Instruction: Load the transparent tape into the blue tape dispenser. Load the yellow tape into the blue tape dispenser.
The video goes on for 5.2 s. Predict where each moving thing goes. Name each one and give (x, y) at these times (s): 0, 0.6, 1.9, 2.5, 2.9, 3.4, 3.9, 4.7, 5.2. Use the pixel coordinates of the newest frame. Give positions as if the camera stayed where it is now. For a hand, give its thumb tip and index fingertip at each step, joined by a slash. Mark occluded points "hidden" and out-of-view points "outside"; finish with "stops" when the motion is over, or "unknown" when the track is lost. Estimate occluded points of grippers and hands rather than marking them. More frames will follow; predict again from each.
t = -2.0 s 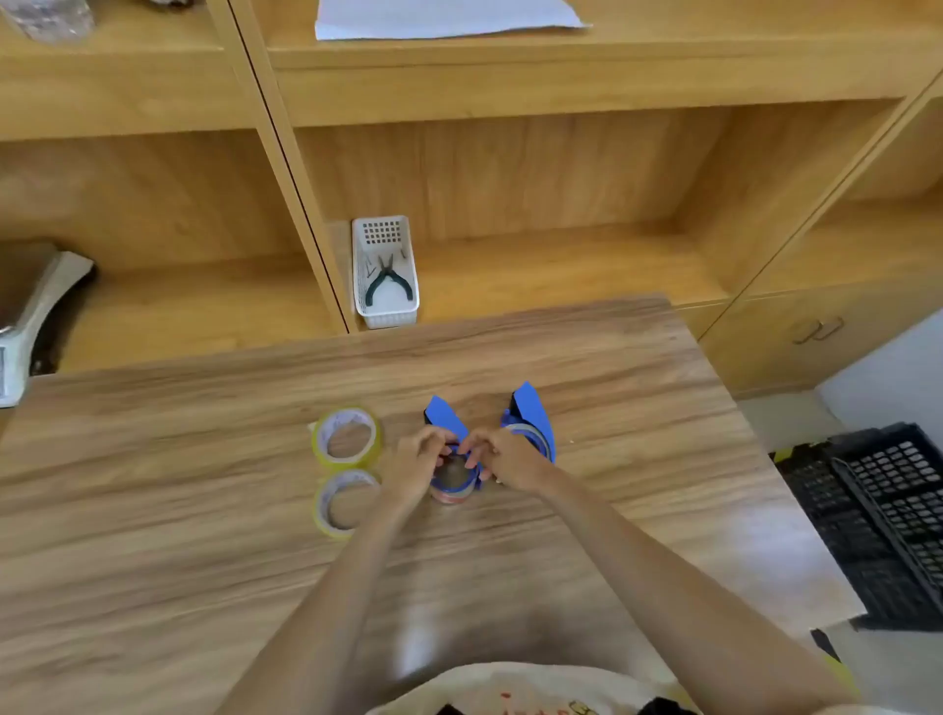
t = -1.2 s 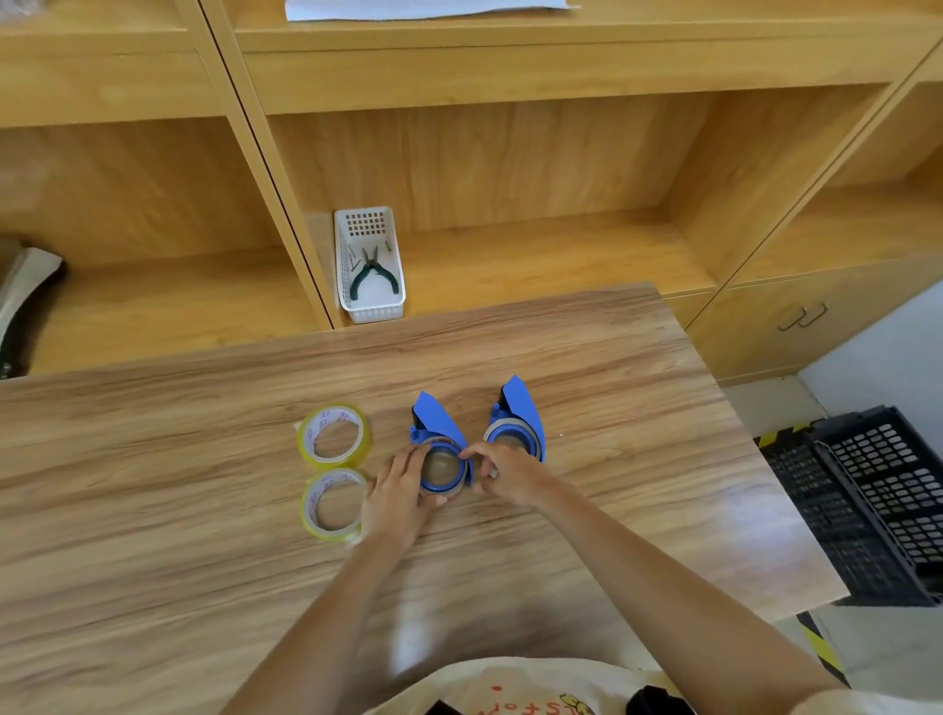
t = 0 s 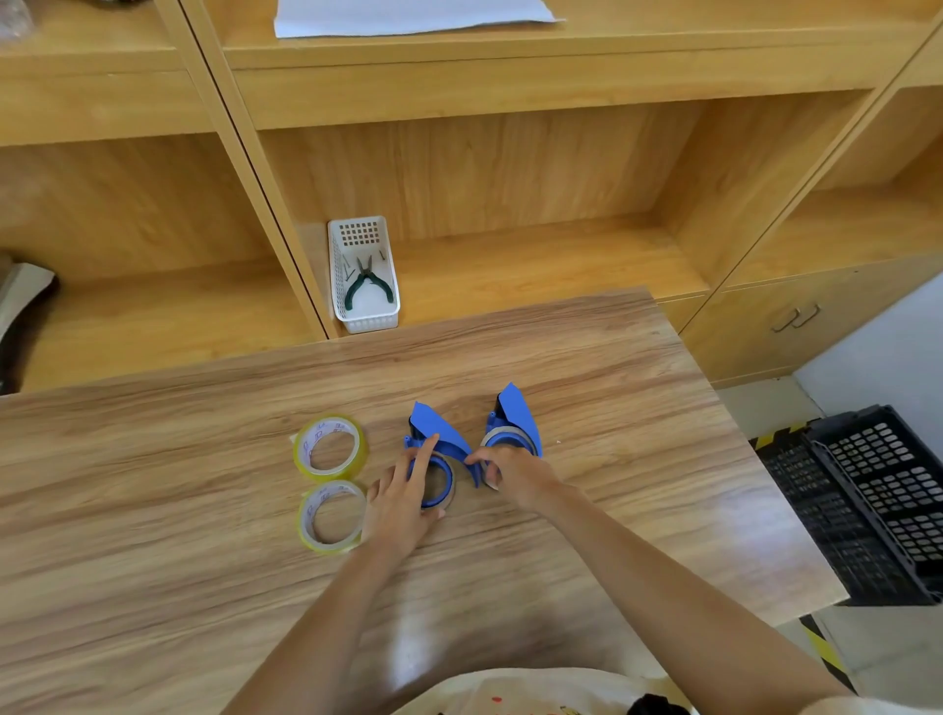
thin transparent tape roll: (507, 448) (507, 448) (507, 448) (516, 455) (514, 457) (523, 451) (457, 530) (396, 605) (385, 613)
left hand: (444, 508)/(428, 432) (445, 526)/(425, 442) (453, 528)/(435, 483) (526, 473)/(491, 419) (516, 481)/(490, 421) (539, 480)/(506, 416) (488, 560)/(424, 498) (422, 644)/(364, 560) (347, 561)/(328, 532)
right hand: (497, 470)/(469, 458) (475, 475)/(477, 471) (481, 476)/(471, 477) (531, 470)/(524, 415) (554, 458)/(533, 409) (550, 445)/(544, 431) (472, 497)/(491, 499) (410, 567)/(428, 567) (389, 531)/(396, 531)

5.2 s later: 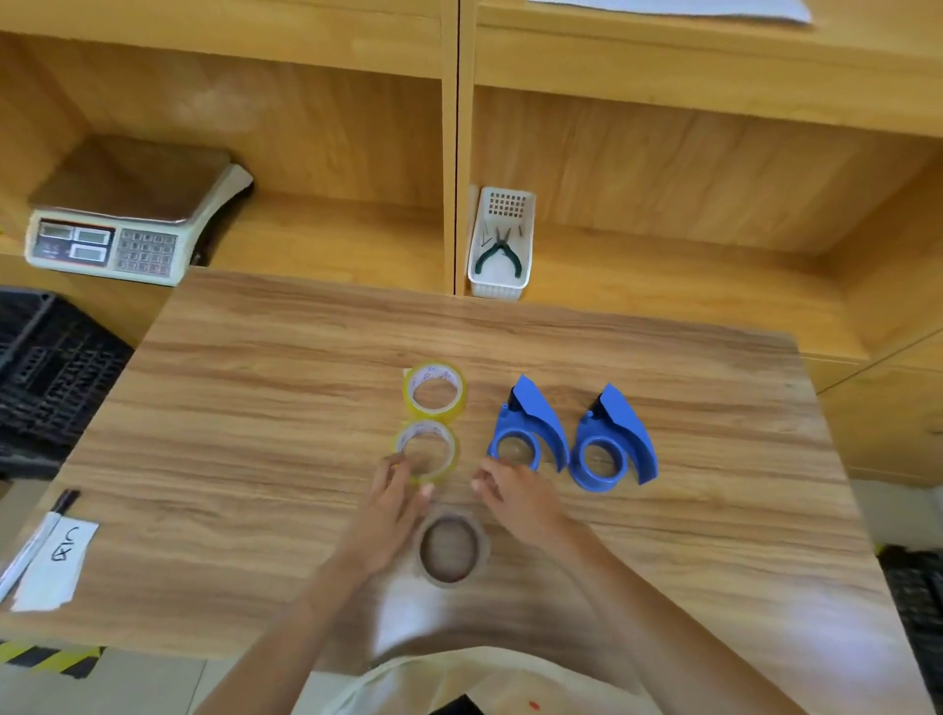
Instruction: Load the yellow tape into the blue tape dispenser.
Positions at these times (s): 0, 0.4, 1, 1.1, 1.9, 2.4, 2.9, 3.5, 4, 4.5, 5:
yellow tape roll: (426, 450) (425, 454) (510, 430) (518, 436) (513, 453) stops
yellow tape roll: (435, 392) (435, 392) (435, 392) (435, 392) (435, 392) (435, 392) (434, 390) (443, 383) (547, 371) (627, 442) (629, 452)
left hand: (434, 491)/(419, 461) (394, 484)/(425, 462) (494, 484)/(497, 463) (504, 502)/(507, 475) (518, 482)/(519, 458) (506, 444)/(502, 410) (398, 452)/(416, 417) (414, 432)/(430, 410) (512, 409)/(531, 397) (573, 503)/(596, 488) (573, 521)/(596, 501)
right hand: (475, 479)/(479, 482) (460, 480)/(440, 463) (534, 439)/(536, 438) (541, 448)/(543, 445) (540, 456)/(539, 453) (531, 419)/(521, 388) (465, 414)/(448, 400) (486, 399)/(456, 386) (586, 394)/(568, 381) (660, 471)/(640, 458) (654, 479)/(638, 471)

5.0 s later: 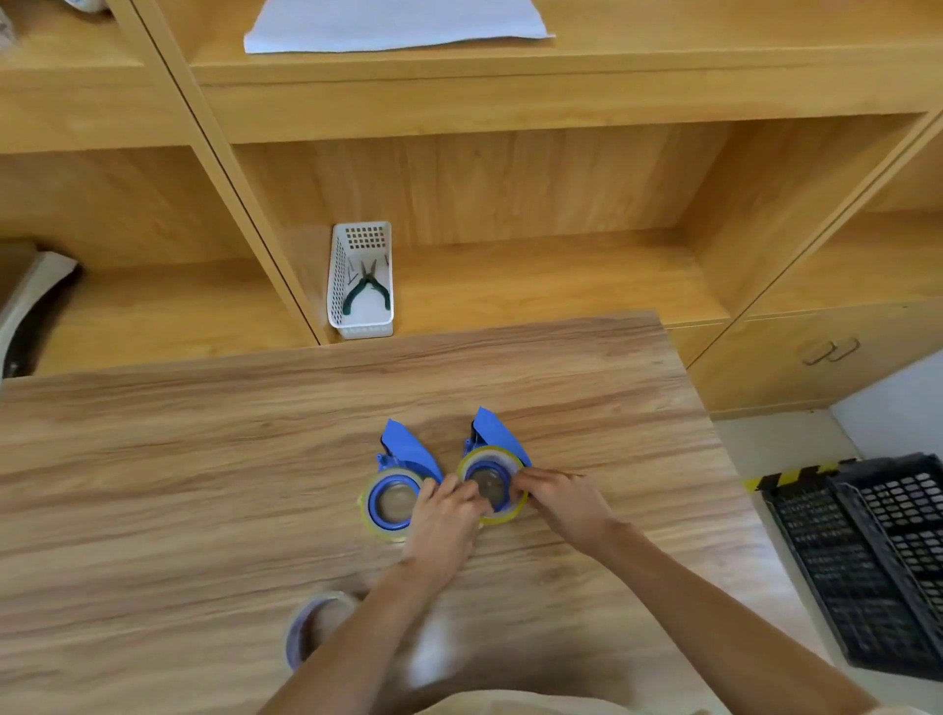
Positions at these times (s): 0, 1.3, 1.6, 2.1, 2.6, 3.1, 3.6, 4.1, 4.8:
blue tape dispenser: (402, 472) (402, 472) (399, 463) (403, 468) (400, 465) (422, 403) (406, 446) (424, 435) (421, 432)
blue tape dispenser: (495, 456) (496, 455) (472, 459) (443, 478) stops
yellow tape roll: (393, 503) (393, 503) (388, 498) (401, 500) (401, 497) (409, 438) (405, 506) (411, 484) (403, 483)
yellow tape roll: (492, 484) (494, 488) (479, 492) (476, 499) stops
left hand: (460, 565)/(479, 538) (451, 553)/(476, 527) (446, 538)/(450, 480) (360, 584)/(385, 552) (351, 576)/(384, 547) (354, 450)/(339, 405) (387, 494)/(395, 457) (382, 467)/(380, 440) (398, 480)/(411, 492)
right hand: (532, 499)/(516, 495) (525, 489)/(529, 475) (485, 470)/(482, 436) (436, 483)/(441, 460) (418, 487)/(435, 454) (428, 441)/(437, 439) (410, 499)/(407, 455) (415, 470)/(430, 442) (454, 454)/(436, 420)

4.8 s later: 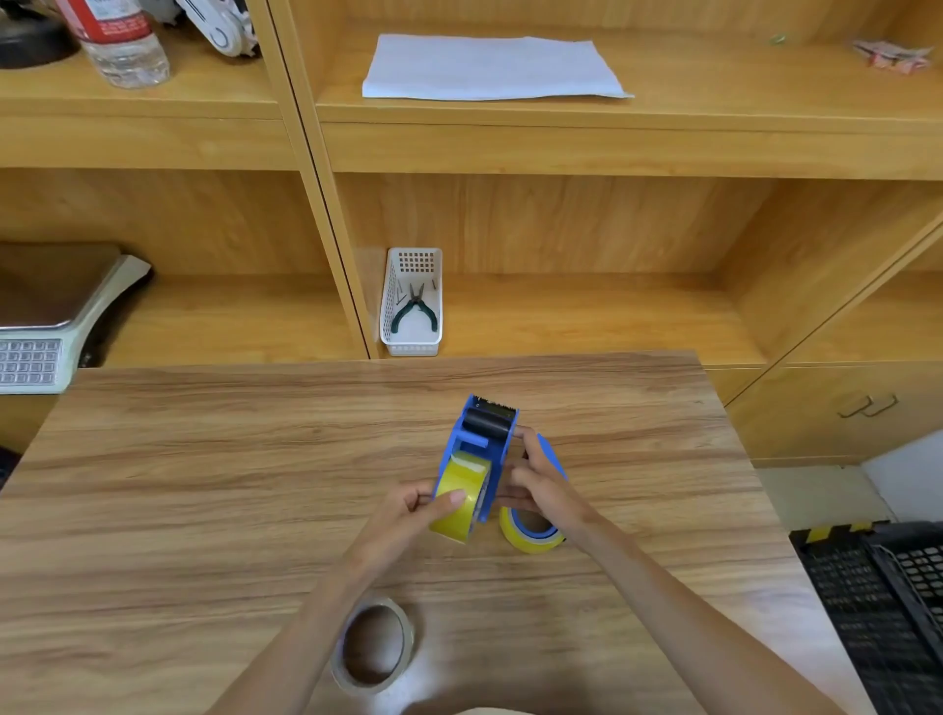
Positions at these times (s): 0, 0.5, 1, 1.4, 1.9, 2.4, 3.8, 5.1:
blue tape dispenser: (480, 447) (466, 455) (460, 454) (468, 455) (474, 464) (477, 467) (478, 474) (493, 468)
yellow tape roll: (460, 495) (460, 509) (461, 505) (468, 506) (471, 512) (478, 517) (477, 527) (493, 520)
left hand: (466, 488)/(470, 504) (471, 505)/(476, 493) (471, 493)/(480, 483) (481, 494)/(485, 485) (482, 503)/(493, 493) (490, 544)/(485, 500) (495, 490)/(503, 497) (508, 491)/(518, 490)
right hand: (510, 471)/(495, 437) (494, 464)/(483, 421) (459, 471)/(472, 464) (474, 458)/(476, 461) (491, 448)/(495, 461) (495, 426)/(497, 439) (498, 419)/(499, 429) (523, 389)/(522, 401)

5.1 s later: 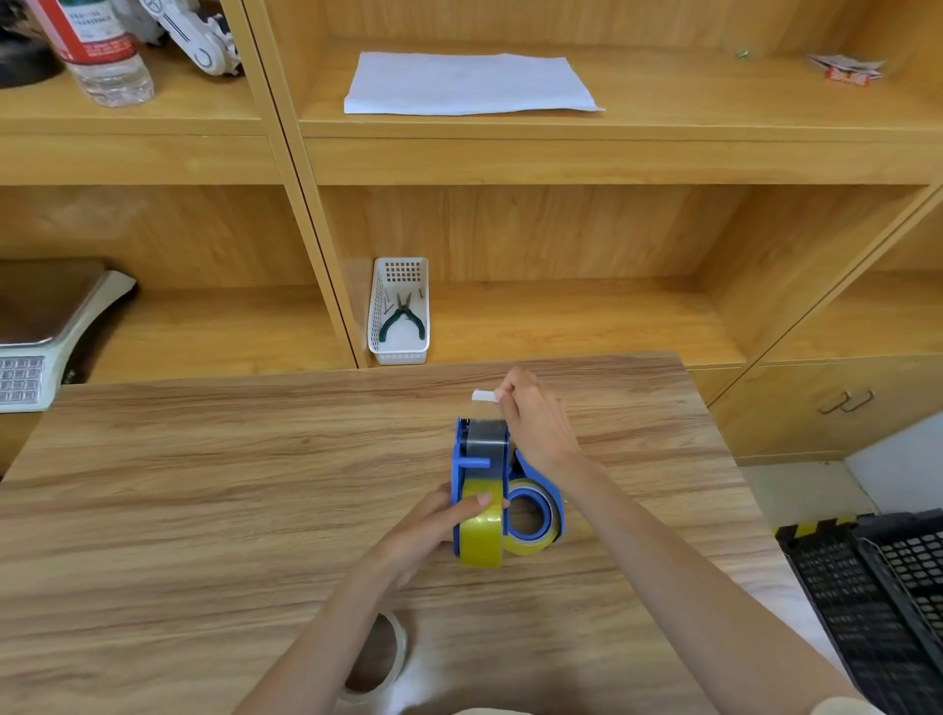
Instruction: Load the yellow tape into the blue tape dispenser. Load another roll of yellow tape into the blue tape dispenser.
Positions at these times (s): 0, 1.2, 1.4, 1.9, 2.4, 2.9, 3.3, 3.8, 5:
blue tape dispenser: (480, 470) (474, 468) (469, 461) (460, 445) (451, 460) (437, 491) (431, 501) stops
yellow tape roll: (482, 522) (470, 520) (468, 513) (457, 491) (440, 487) (418, 506) (412, 515) (414, 518) (426, 551)
left hand: (495, 492)/(505, 491) (481, 504)/(495, 498) (472, 490)/(492, 490) (452, 460)/(468, 463) (437, 474)/(425, 470) (414, 501)/(406, 490) (409, 512)/(402, 504) (408, 516)/(401, 504) (391, 503)/(408, 493)
right hand: (508, 392)/(507, 404) (503, 428)/(491, 424) (500, 423)/(490, 424) (461, 428)/(466, 423) (438, 433)/(462, 431) (425, 465)/(451, 448) (419, 475)/(444, 467) (427, 481)/(446, 464) (549, 506)/(537, 435)

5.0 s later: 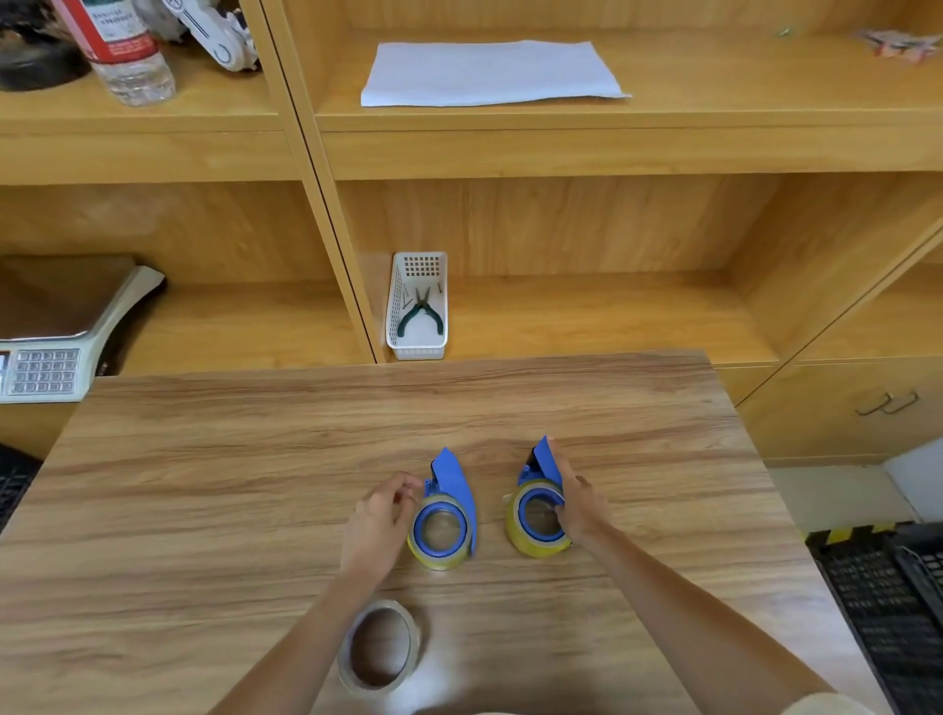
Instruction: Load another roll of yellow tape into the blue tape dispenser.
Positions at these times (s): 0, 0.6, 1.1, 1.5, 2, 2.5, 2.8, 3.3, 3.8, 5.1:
blue tape dispenser: (448, 503) (504, 429) (441, 561) stops
blue tape dispenser: (542, 489) (504, 427) (486, 433) (464, 449) (462, 456) (466, 442) (466, 444) (470, 446) (475, 451) (487, 469)
yellow tape roll: (539, 519) (488, 461) (474, 478) (472, 498) (471, 507) (475, 492) (475, 494) (478, 495) (481, 499) (487, 522)
left hand: (406, 500)/(423, 490) (479, 451)/(486, 436) (468, 452)/(485, 460) (467, 464)/(491, 479) (469, 472)/(489, 485) (475, 458)/(494, 467) (476, 466)/(496, 472) (476, 464)/(499, 472) (491, 505)/(490, 488) (502, 518)/(500, 503)
right hand: (567, 507)/(555, 435) (505, 457)/(514, 423) (509, 399)/(504, 426) (479, 418)/(474, 430) (477, 453)/(474, 437) (481, 429)/(488, 440) (481, 429)/(488, 441) (484, 427)/(488, 439) (484, 425)/(489, 435) (501, 405)/(502, 419)

